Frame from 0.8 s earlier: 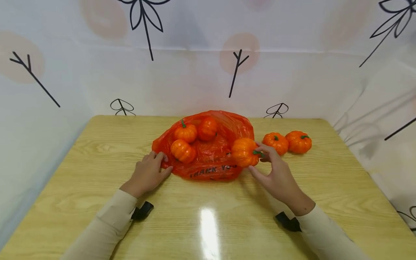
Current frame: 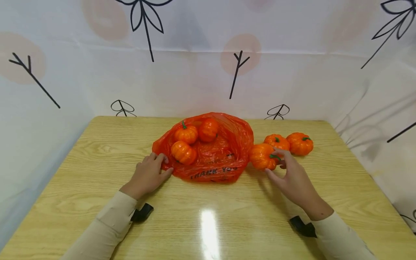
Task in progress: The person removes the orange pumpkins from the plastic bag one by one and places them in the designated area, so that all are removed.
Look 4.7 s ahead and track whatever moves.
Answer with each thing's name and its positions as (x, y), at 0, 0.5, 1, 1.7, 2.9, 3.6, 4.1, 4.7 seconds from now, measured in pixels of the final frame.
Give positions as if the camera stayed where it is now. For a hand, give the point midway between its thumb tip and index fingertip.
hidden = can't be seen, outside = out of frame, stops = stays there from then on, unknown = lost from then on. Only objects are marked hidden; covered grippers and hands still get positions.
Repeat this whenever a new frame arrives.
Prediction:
right hand: (276, 162) (280, 167) (282, 166) (282, 166) (280, 165) (265, 157) (241, 157) (217, 158)

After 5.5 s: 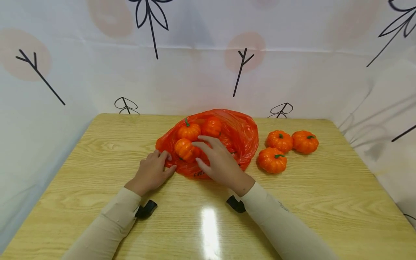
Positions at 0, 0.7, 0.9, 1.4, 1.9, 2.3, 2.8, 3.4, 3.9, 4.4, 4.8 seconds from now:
small orange pumpkin: (187, 149) (187, 149) (187, 149) (189, 148) (192, 148) (194, 148) (197, 147) (203, 146) (211, 144) (219, 144) (227, 144)
right hand: (200, 154) (191, 152) (189, 152) (192, 152) (196, 149) (196, 148) (200, 149) (208, 148) (217, 147) (225, 144) (232, 145)

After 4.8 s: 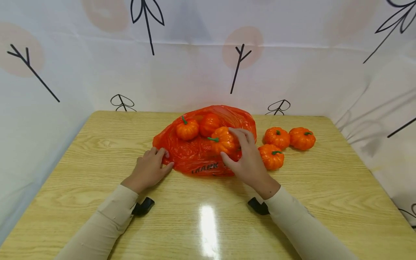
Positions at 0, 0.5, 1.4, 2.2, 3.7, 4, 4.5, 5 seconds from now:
small orange pumpkin: (224, 142) (235, 143) (272, 139) (291, 141) (301, 153) stops
right hand: (230, 142) (241, 143) (280, 138) (299, 139) (307, 149) stops

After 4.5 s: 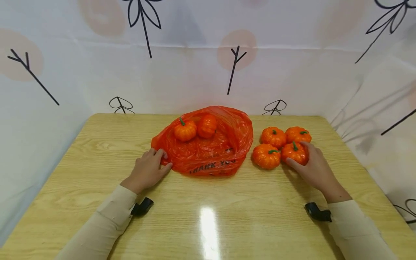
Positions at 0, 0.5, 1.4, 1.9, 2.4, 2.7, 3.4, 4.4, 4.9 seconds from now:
right hand: (301, 150) (302, 148) (289, 138) (254, 136) (208, 131) (193, 124) (190, 126) (193, 129) (193, 131)

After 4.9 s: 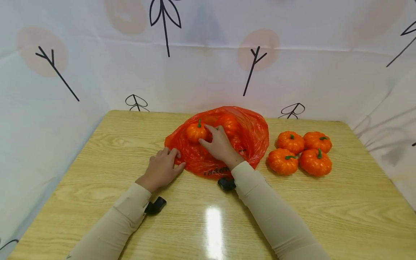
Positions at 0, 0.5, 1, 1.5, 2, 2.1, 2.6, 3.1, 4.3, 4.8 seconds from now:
small orange pumpkin: (197, 132) (197, 134) (197, 135) (196, 135) (203, 137) (205, 138) (219, 148) (234, 157) (268, 176) (275, 176)
right hand: (207, 132) (208, 134) (206, 134) (206, 135) (212, 137) (214, 138) (230, 151) (246, 162) (281, 179) (287, 178)

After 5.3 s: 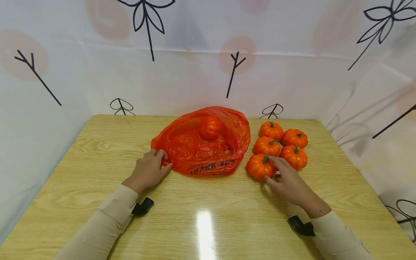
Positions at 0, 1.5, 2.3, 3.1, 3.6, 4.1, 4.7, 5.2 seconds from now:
small orange pumpkin: (210, 127) (210, 127) (210, 127) (210, 127) (209, 127) (207, 126) (200, 129) (199, 134)
right hand: (273, 168) (260, 154) (235, 147) (206, 129) (215, 120) (218, 119) (211, 128) (205, 133)

